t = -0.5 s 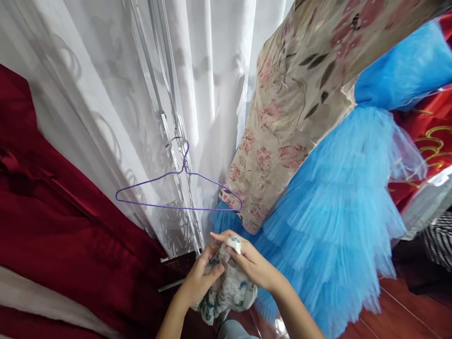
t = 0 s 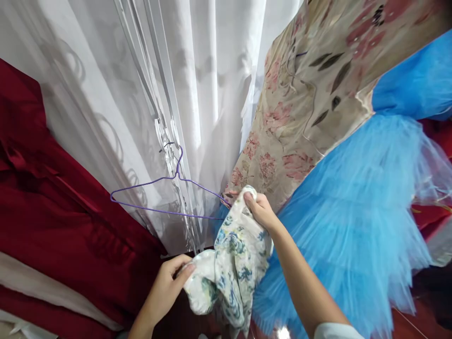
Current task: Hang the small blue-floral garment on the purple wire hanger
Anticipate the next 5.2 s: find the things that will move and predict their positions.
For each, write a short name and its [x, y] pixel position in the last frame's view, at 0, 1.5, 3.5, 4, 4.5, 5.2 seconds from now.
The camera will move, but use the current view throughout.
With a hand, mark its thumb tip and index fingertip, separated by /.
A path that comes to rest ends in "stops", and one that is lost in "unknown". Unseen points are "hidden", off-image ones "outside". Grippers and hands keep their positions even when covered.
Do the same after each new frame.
small blue-floral garment: [234, 264] [177, 229] [121, 247] [160, 253] [182, 245] [187, 236]
purple wire hanger: [175, 190] [173, 180] [138, 199] [148, 192] [159, 184] [159, 184]
left hand: [194, 267]/[196, 266] [120, 186]/[134, 184] [170, 191]/[177, 187] unknown
right hand: [244, 195]/[240, 209] [208, 191]/[210, 196] outside/[74, 280] [165, 280]/[163, 287] [189, 249]/[195, 253] [194, 263]/[195, 271]

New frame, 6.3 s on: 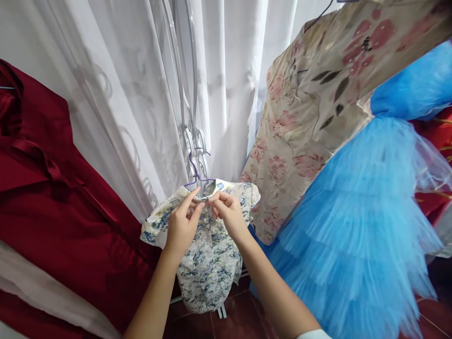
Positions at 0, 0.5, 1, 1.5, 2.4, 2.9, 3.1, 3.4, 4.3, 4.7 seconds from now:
small blue-floral garment: [205, 247] [208, 230] [225, 268] [230, 268] [227, 242] [206, 237] [199, 235] [201, 235] [193, 276] [225, 272]
purple wire hanger: [198, 181] [198, 181] [198, 181] [198, 181] [192, 187] [191, 185] [193, 184] [194, 181] [151, 253] [221, 219]
left hand: [201, 207]/[200, 193] [140, 205]/[140, 208] [176, 239]/[175, 242] [234, 251]/[230, 238] [195, 262]/[194, 270] [139, 228]/[139, 223] [140, 203]/[143, 195] [153, 197]/[153, 188] [185, 217]/[185, 214] [248, 221]/[253, 208]
right hand: [210, 201]/[211, 207] [215, 222]/[220, 226] [224, 230]/[223, 233] [228, 244]/[225, 251] [225, 188]/[217, 192] [228, 191]/[215, 189] [227, 191]/[215, 189] [234, 196]/[228, 195] [241, 232]/[227, 222] [284, 229]/[276, 242]

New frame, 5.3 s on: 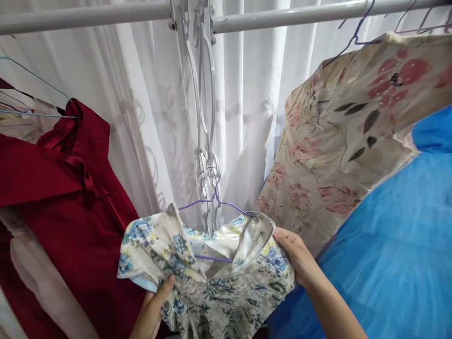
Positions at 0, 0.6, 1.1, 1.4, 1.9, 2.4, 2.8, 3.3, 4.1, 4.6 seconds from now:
small blue-floral garment: [208, 282] [213, 286] [216, 293] [220, 292] [211, 276] [213, 256] [217, 266] [227, 265] [222, 252] [245, 290]
left hand: [171, 273]/[167, 263] [197, 301]/[185, 286] [201, 312]/[187, 297] [199, 311]/[190, 304] [189, 299]/[170, 297] [220, 294]/[223, 293] [230, 294]/[232, 303] [226, 273]/[225, 269] [156, 227]/[156, 230] [201, 262]/[201, 261]
right hand: [274, 231]/[265, 234] [246, 289]/[245, 289] [230, 294]/[232, 303] [242, 293]/[248, 306] [234, 294]/[236, 303] [224, 291]/[226, 306] [228, 248]/[224, 262] [228, 218]/[224, 229] [212, 262]/[219, 279] [256, 284]/[260, 304]

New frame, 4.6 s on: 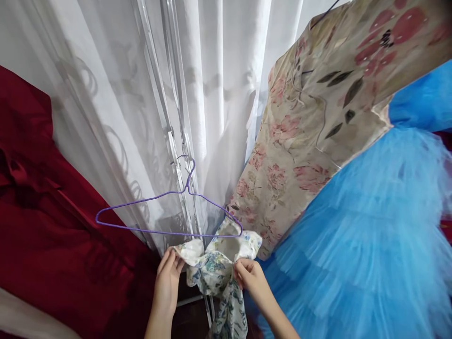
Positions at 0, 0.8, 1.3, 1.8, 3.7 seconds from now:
small blue-floral garment: [220, 271] [223, 301] [163, 271] [149, 262] [181, 254]
purple wire hanger: [182, 205] [182, 205] [182, 205] [180, 202] [184, 193]
left hand: [175, 251]/[176, 249] [188, 333]/[185, 306] [99, 230]/[110, 229] [120, 199]/[119, 203] [110, 219]/[115, 216]
right hand: [231, 263]/[234, 280] [241, 251]/[237, 258] [194, 239]/[193, 241] [188, 241]/[193, 253] [254, 215]/[238, 215]

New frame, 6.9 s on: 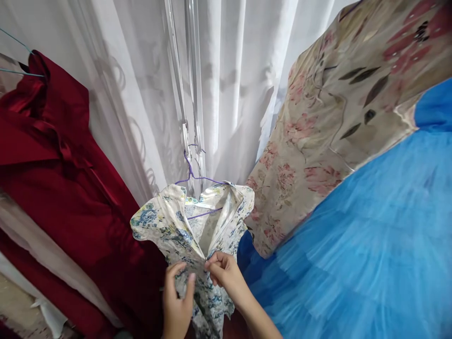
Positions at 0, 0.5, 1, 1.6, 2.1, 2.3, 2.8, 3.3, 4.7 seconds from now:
small blue-floral garment: [198, 245] [191, 230] [176, 232] [192, 228] [226, 297] [233, 308] [256, 260] [240, 253] [189, 234]
left hand: [188, 274]/[178, 266] [198, 260]/[197, 268] [179, 200]/[184, 194] [133, 215]/[134, 213] [223, 251]/[225, 248] [237, 271]/[241, 265] [220, 254]/[222, 245] [201, 270]/[207, 275] [142, 180]/[144, 172]
right hand: [205, 263]/[210, 271] [197, 205]/[201, 215] [188, 198]/[193, 205] [190, 239]/[195, 244] unknown

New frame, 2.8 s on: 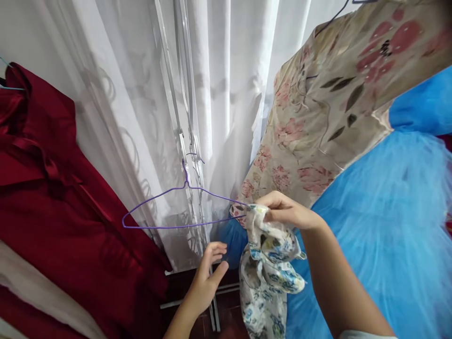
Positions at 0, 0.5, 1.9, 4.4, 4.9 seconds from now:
small blue-floral garment: [267, 268] [246, 260] [193, 247] [165, 263] [193, 262]
purple wire hanger: [186, 200] [186, 200] [187, 189] [177, 222] [196, 190]
left hand: [227, 264]/[227, 253] [208, 282]/[214, 287] [138, 193]/[140, 185] [190, 214]/[210, 229] [209, 182]/[229, 198]
right hand: [260, 218]/[261, 224] [266, 191]/[265, 194] [221, 203]/[213, 198] unknown

